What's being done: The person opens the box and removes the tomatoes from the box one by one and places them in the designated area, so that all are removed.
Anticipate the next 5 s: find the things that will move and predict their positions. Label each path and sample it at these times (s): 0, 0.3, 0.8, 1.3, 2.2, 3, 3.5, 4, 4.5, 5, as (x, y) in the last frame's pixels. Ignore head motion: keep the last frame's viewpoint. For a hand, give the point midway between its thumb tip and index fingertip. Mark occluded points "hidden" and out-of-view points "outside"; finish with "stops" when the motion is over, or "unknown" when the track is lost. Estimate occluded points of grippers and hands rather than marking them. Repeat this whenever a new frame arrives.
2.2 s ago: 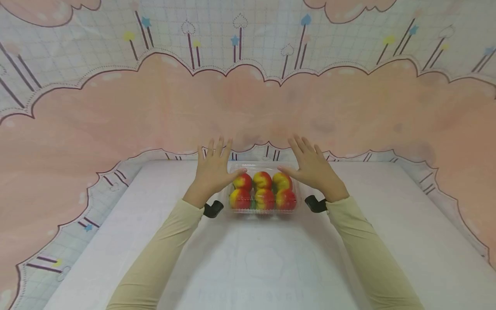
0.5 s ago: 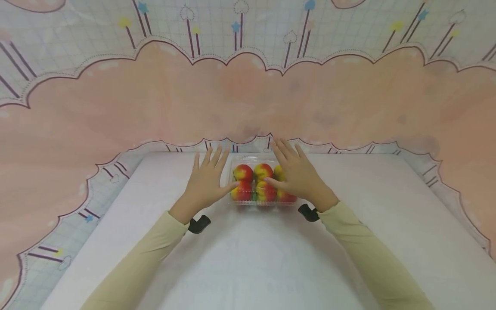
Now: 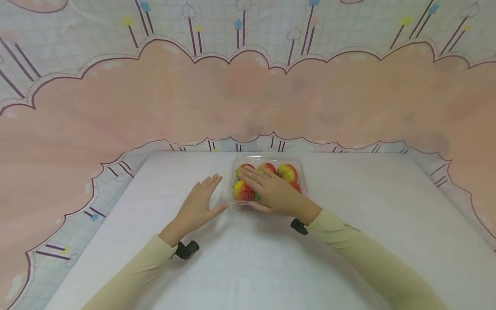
left hand: (220, 191) (219, 197) (223, 201) (225, 203) stops
right hand: (239, 189) (228, 197) (222, 200) (224, 202) stops

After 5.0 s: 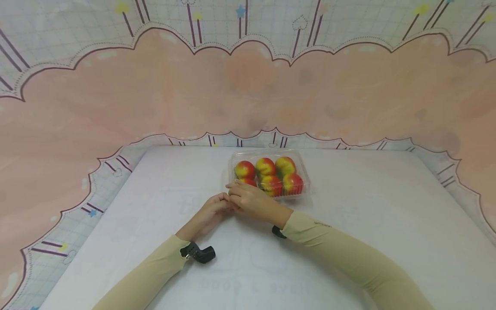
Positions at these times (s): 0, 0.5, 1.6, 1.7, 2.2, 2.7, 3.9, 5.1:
clear plastic clamshell box: (267, 176) (268, 175) (267, 175) (268, 175) (268, 175) (268, 174) (262, 174) (256, 174)
left hand: (227, 203) (226, 200) (236, 189) (242, 189) (268, 190) (279, 191) (280, 197) (284, 200)
right hand: (225, 201) (228, 193) (279, 184) (285, 184) (302, 182) (302, 187) (295, 199) (285, 200)

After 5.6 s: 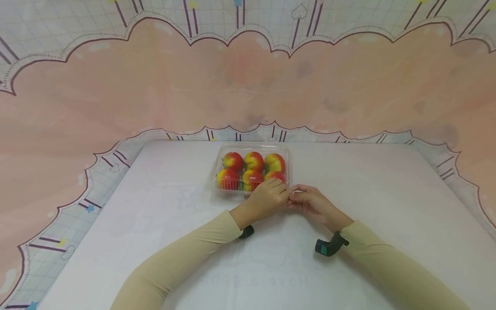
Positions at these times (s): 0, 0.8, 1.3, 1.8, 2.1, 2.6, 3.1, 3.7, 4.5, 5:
clear plastic clamshell box: (253, 171) (253, 171) (253, 171) (253, 171) (252, 171) (252, 171) (253, 171) (254, 172) (261, 185) (264, 194)
left hand: (286, 194) (272, 195) (246, 192) (225, 187) (212, 180) (203, 169) (206, 156) (209, 147) (215, 141) (218, 140)
right hand: (284, 195) (285, 197) (287, 194) (289, 188) (289, 182) (288, 177) (285, 173) (284, 173) (293, 186) (297, 193)

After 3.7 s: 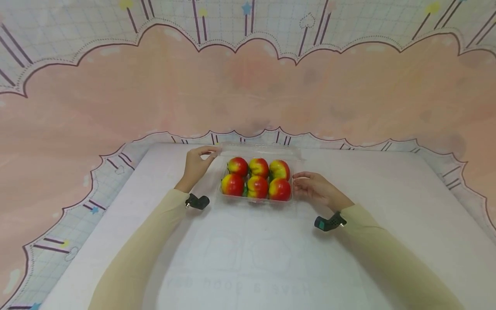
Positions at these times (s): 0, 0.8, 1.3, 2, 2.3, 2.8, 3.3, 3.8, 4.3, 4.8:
clear plastic clamshell box: (258, 177) (265, 190) (268, 199) (270, 204) (270, 203) (272, 200) (273, 198) stops
left hand: (214, 151) (221, 145) (223, 145) (226, 157) (227, 158) (229, 159) (231, 159) (230, 160) (224, 161) (232, 176)
right hand: (289, 179) (298, 192) (301, 199) (303, 202) (303, 200) (305, 197) (307, 193) stops

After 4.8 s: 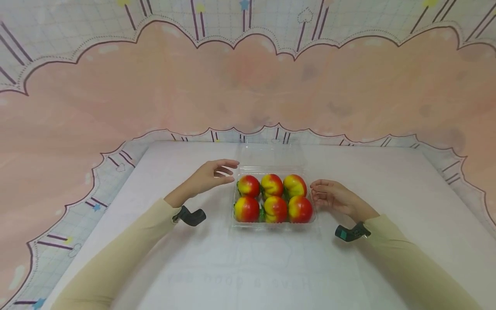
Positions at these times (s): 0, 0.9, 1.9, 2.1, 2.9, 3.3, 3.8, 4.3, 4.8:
left hand: (232, 172) (243, 203) (242, 208) (243, 208) (243, 208) (243, 207) (244, 206) (244, 205) (245, 199)

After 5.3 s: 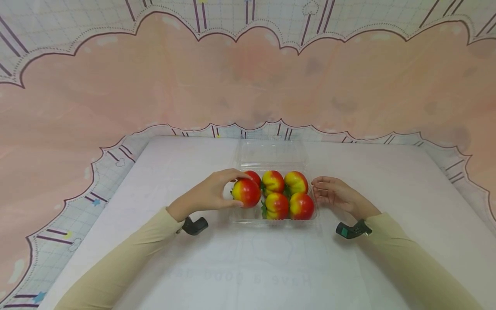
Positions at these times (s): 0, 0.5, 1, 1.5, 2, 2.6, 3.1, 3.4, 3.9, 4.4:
red and yellow tomato: (246, 193) (241, 186) (230, 176) (219, 167) (210, 163) (205, 163) stops
left hand: (242, 192) (236, 184) (226, 175) (214, 166) (205, 160) (198, 160) stops

